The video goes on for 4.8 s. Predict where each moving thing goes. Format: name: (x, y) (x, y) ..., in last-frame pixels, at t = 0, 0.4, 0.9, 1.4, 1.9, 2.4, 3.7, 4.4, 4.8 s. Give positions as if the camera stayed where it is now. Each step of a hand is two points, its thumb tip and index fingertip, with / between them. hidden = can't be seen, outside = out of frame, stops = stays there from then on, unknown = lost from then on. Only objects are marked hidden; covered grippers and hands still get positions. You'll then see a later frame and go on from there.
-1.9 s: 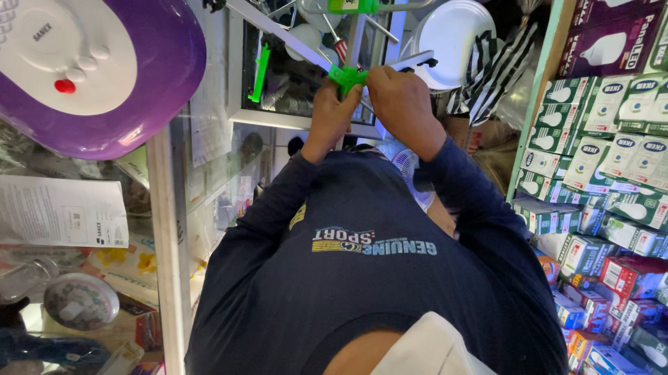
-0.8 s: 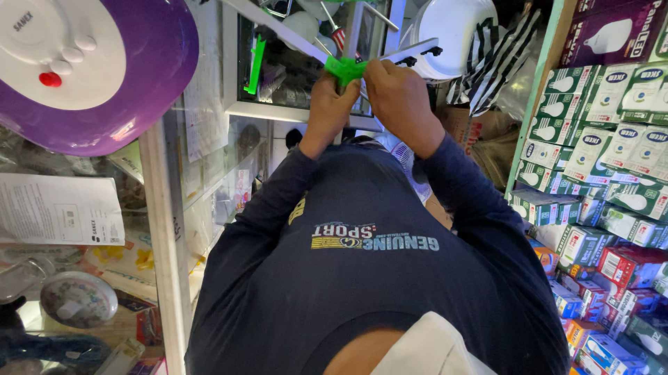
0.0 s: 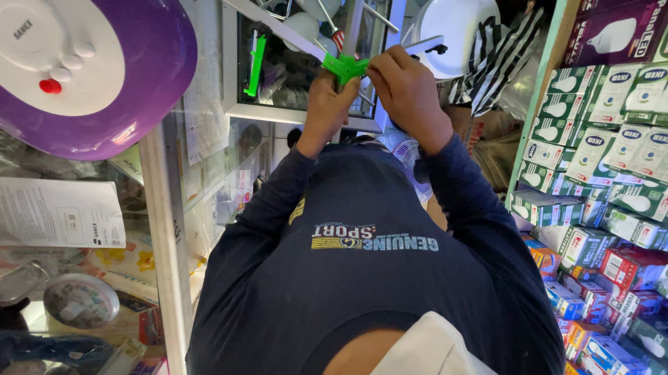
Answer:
antenna with green plastic hub and metal arms: (344, 67) (347, 69) (344, 68) (340, 65) (339, 64) (338, 62) (326, 51) stops
screwdriver with stars-and-stripes handle: (338, 37) (338, 37) (338, 37) (338, 37) (338, 37) (338, 37) (425, 89) (399, 81) (400, 76)
left hand: (356, 80)/(354, 68) (359, 82)/(358, 75) (357, 79)/(353, 72) (353, 77)/(351, 72) (352, 78)/(348, 70) (351, 75)/(348, 68) (337, 64)/(336, 64) stops
right hand: (370, 72)/(375, 69) (368, 72)/(379, 72) (366, 73)/(371, 71) (359, 66)/(370, 69) (363, 73)/(371, 73) (364, 67)/(378, 74) (451, 118)/(454, 99) (429, 109)/(429, 82) (431, 103)/(429, 76)

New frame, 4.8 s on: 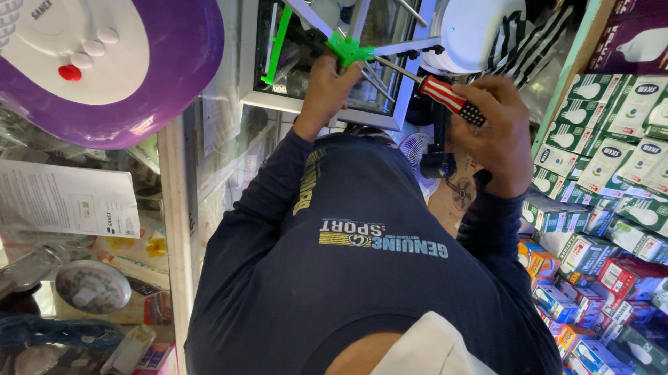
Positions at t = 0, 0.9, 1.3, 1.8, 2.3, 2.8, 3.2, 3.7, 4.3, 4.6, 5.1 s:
screwdriver with stars-and-stripes handle: (431, 85) (434, 72) (431, 68) (434, 62) (432, 63) (427, 67) (430, 65) (431, 67) (436, 75) (440, 71) (435, 68)
right hand: (458, 115)/(460, 87) (466, 80)/(489, 62) (462, 84)/(486, 63) (464, 77)/(492, 49) (461, 74)/(492, 47) (462, 78)/(483, 54) (465, 66)/(483, 59) (466, 72)/(484, 63) (464, 93)/(481, 78) (481, 70)/(494, 57) (470, 84)/(492, 41)

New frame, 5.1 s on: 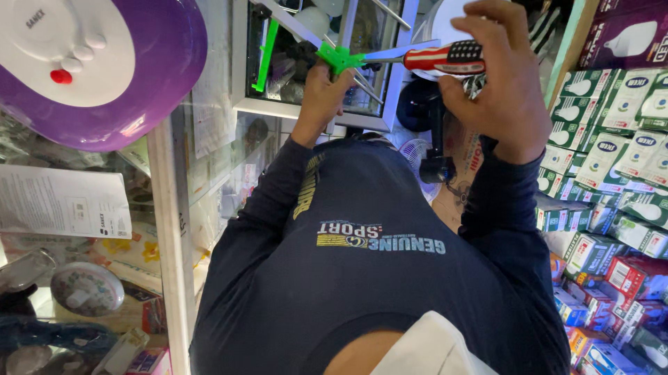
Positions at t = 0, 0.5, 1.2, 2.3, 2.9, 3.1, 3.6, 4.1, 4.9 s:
antenna with green plastic hub and metal arms: (339, 58) (341, 59) (337, 56) (344, 50) (344, 43) (350, 48) (349, 39) (345, 27) (345, 41)
screwdriver with stars-and-stripes handle: (414, 59) (415, 61) (422, 73) (485, 33) outside outside (527, 35) (451, 62) (407, 42)
left hand: (353, 70)/(352, 73) (354, 70)/(351, 74) (351, 69)/(350, 70) (358, 61)/(354, 62) (359, 55)/(356, 55) (363, 61)/(359, 57) (359, 51)/(356, 57) (358, 40)/(352, 49) (356, 53)/(350, 59)
right hand: (451, 73)/(465, 28) (464, 65)/(466, 37) (454, 77)/(475, 47) (471, 52)/(490, 22) (478, 38)/(502, 11) (482, 42)/(501, 12) (538, 92)/(545, 67) (423, 105)/(433, 86) (376, 78)/(389, 47)

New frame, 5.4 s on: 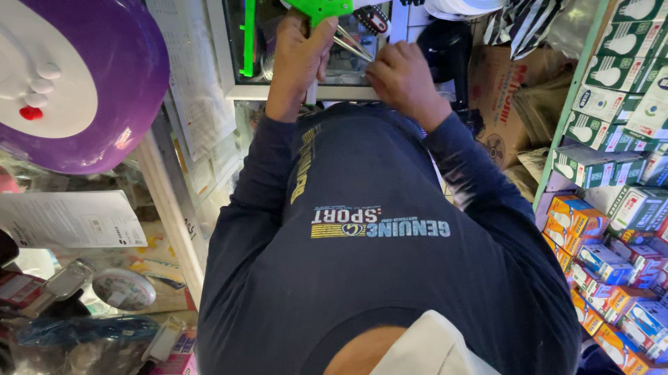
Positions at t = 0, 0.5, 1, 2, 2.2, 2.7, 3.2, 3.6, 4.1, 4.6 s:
antenna with green plastic hub and metal arms: (318, 5) (320, 7) (321, 4) (322, 9) (322, 10) (323, 11) (326, 14) (328, 17) stops
left hand: (332, 21)/(329, 24) (334, 23)/(327, 23) (335, 19)/(336, 15) (336, 22)/(339, 34) (336, 22)/(339, 32) (336, 21)/(336, 33) (334, 20)/(339, 40) (337, 23)/(348, 33) (340, 23)/(346, 43) (340, 21)/(344, 45)
right hand: (370, 75)/(372, 70) (363, 80)/(366, 76) (363, 78)/(364, 74) (374, 48)/(372, 48) (365, 31)/(359, 38) (356, 33)/(349, 26) (360, 20)/(359, 5) (354, 21)/(358, 7) (356, 22)/(363, 9) (360, 25)/(364, 15)

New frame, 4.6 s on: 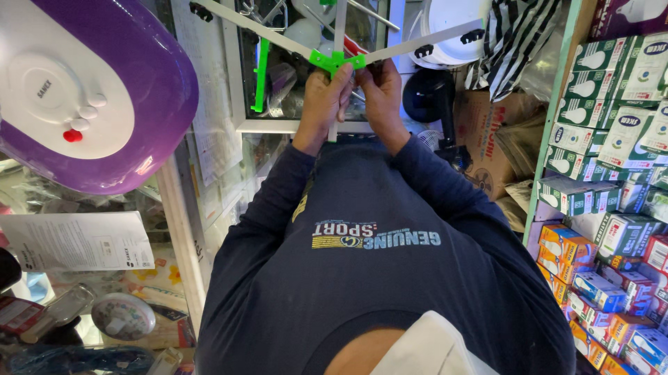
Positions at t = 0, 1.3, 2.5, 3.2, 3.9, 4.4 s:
left hand: (347, 64)/(349, 83) (344, 62)/(348, 78) (345, 61)/(353, 68) (347, 61)/(355, 71) (343, 54)/(348, 69) (343, 54)/(349, 60)
right hand: (361, 69)/(364, 61) (362, 65)/(362, 58) (365, 65)/(353, 71) (376, 71)/(362, 61) (380, 75)/(358, 50) (380, 74)/(357, 49)

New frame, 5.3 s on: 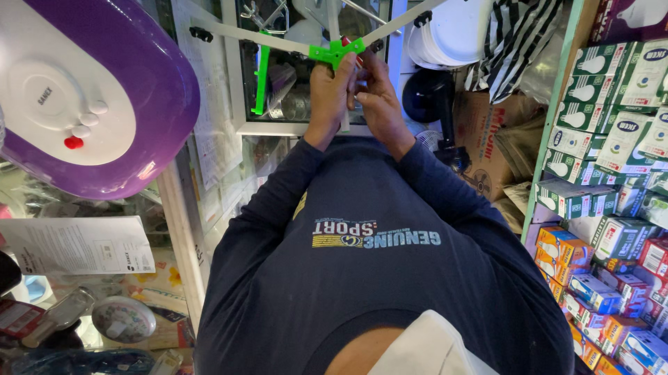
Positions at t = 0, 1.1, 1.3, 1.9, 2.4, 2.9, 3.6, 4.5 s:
screwdriver with stars-and-stripes handle: (345, 41) (345, 41) (345, 41) (345, 41) (349, 51) (434, 96) (365, 74) (354, 71)
right hand: (361, 98)/(362, 48) (364, 99)/(364, 49) (361, 98)/(363, 49) (389, 94)/(388, 82) (360, 77)/(366, 54) (483, 104)/(486, 87) (450, 77)/(454, 57) (444, 70)/(442, 50)

